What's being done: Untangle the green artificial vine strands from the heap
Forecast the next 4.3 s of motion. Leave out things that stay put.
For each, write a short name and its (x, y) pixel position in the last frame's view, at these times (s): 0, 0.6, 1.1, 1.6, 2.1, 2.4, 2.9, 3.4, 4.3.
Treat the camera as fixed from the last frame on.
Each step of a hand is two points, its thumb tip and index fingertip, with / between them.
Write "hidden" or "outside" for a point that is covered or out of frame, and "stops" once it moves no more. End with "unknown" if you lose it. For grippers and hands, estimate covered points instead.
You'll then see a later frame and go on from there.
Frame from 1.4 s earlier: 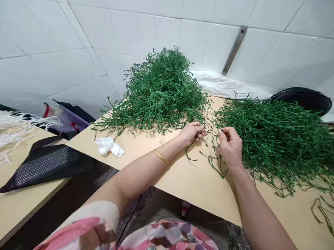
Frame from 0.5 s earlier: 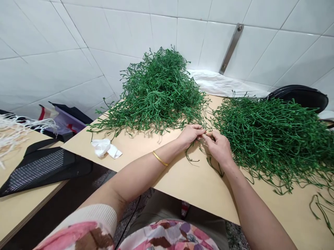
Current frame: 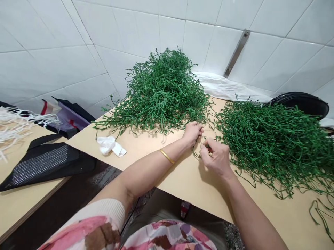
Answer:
green artificial vine strand: (196, 146) (191, 151) (186, 145) (190, 152) (188, 150) (190, 151) (191, 151) (189, 151) (195, 152)
tangle of green artificial vine strands: (206, 149) (218, 159) (218, 158) (217, 157) (220, 155) (219, 156) (220, 159) (219, 159) (217, 160)
left hand: (204, 127)/(201, 129) (210, 129)/(208, 133) (203, 117)/(209, 118) (209, 128)/(212, 132) (214, 136)/(212, 138) (212, 135)/(209, 136) (209, 134)/(207, 133) (214, 138)/(207, 137) (215, 130)/(209, 136)
right hand: (205, 144)/(205, 149) (222, 135)/(220, 131) (205, 145)/(202, 141) (211, 138)/(209, 129) (222, 134)/(221, 132) (225, 135)/(222, 130) (224, 139)/(215, 135) (215, 137)/(210, 133) (212, 136)/(209, 138)

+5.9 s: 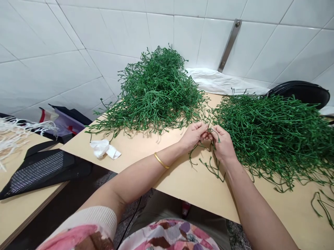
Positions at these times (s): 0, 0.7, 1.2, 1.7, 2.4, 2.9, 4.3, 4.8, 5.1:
green artificial vine strand: (193, 150) (191, 150) (191, 152) (189, 149) (189, 150) (189, 151) (189, 145) (184, 145) (186, 143)
tangle of green artificial vine strands: (213, 156) (213, 156) (211, 157) (212, 156) (212, 157) (212, 157) (211, 156) (211, 164) (216, 164)
left hand: (211, 124)/(204, 133) (213, 129)/(204, 133) (212, 129)/(205, 131) (211, 128)/(204, 133) (211, 131)/(206, 136) (210, 130)/(206, 136) (206, 125)/(200, 129) (198, 121)/(195, 121) (195, 118)/(191, 120)
right hand: (211, 127)/(211, 135) (209, 127)/(210, 134) (214, 128)/(214, 133) (208, 128)/(209, 135) (209, 129)/(207, 135) (208, 130)/(207, 137) (216, 129)/(212, 127) (195, 146)/(196, 143) (208, 137)/(209, 136)

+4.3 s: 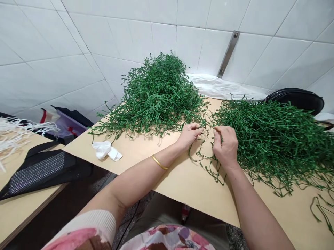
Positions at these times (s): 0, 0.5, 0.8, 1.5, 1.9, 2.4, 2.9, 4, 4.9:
green artificial vine strand: (190, 149) (185, 148) (187, 146) (184, 149) (182, 149) (188, 152) (189, 158) stops
tangle of green artificial vine strands: (211, 160) (212, 168) (216, 168) (210, 158) stops
left hand: (206, 129)/(201, 133) (199, 125)/(196, 125) (196, 122)/(192, 124) (203, 129)/(199, 129) (201, 123)/(195, 126) (202, 133)/(199, 128) (209, 138)/(209, 136) (208, 134)/(207, 122) (207, 140)/(207, 140)
right hand: (217, 133)/(212, 131) (196, 150)/(197, 147) (208, 141)/(209, 140) (208, 139)/(205, 134) (209, 138)/(205, 136) (209, 137)/(207, 131) (211, 139)/(207, 126) (208, 137)/(201, 130) (209, 138)/(207, 138)

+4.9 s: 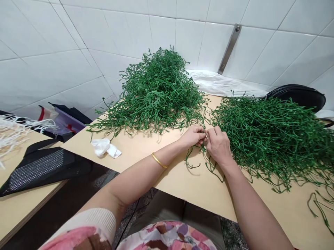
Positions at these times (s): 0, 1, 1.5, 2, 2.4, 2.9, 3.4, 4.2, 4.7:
green artificial vine strand: (189, 154) (189, 152) (192, 149) (194, 150) (194, 152) (190, 148) (185, 149) (184, 146) (184, 152)
left hand: (207, 137)/(206, 137) (213, 131)/(206, 134) (206, 124)/(208, 126) (206, 126)/(210, 126) (208, 128)/(211, 127) (201, 129)/(204, 127) (200, 116)/(203, 123) (201, 123)/(204, 122) (201, 131)/(203, 128)
right hand: (208, 135)/(207, 135) (214, 130)/(214, 133) (234, 120)/(230, 129) (204, 134)/(203, 129) (203, 136)/(201, 130) (221, 131)/(220, 132) (247, 134)/(245, 125) (211, 136)/(210, 129) (212, 134)/(211, 128)

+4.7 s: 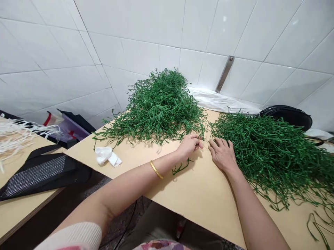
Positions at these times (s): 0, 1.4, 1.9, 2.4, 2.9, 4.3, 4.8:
green artificial vine strand: (184, 164) (188, 173) (190, 169) (191, 166) (189, 170) (184, 169) (184, 170)
left hand: (200, 144)/(203, 141) (204, 144)/(200, 146) (202, 141)/(198, 141) (202, 139)/(197, 140) (205, 144)/(200, 145) (204, 144)/(200, 142) (205, 152)/(203, 144)
right hand: (211, 147)/(210, 141) (207, 150)/(203, 147) (207, 148)/(206, 149) (219, 144)/(215, 139) (204, 148)/(201, 152) (206, 149)/(200, 146) (204, 151)/(201, 149)

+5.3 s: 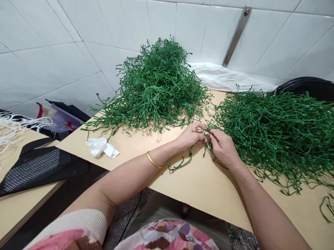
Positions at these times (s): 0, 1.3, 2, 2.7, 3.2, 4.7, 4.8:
green artificial vine strand: (186, 160) (208, 157) (210, 160) (211, 162) (214, 166) (200, 164) (202, 166)
left hand: (205, 139)/(206, 129) (202, 123)/(200, 125) (207, 129)/(206, 127) (206, 129)/(203, 126) (209, 131)/(206, 129) (206, 130)/(202, 127) (207, 131)/(203, 128)
right hand: (211, 136)/(207, 141) (210, 136)/(205, 137) (205, 135)/(207, 135) (207, 134)/(208, 129) (206, 135)/(206, 142) (214, 135)/(207, 125) (211, 135)/(204, 128)

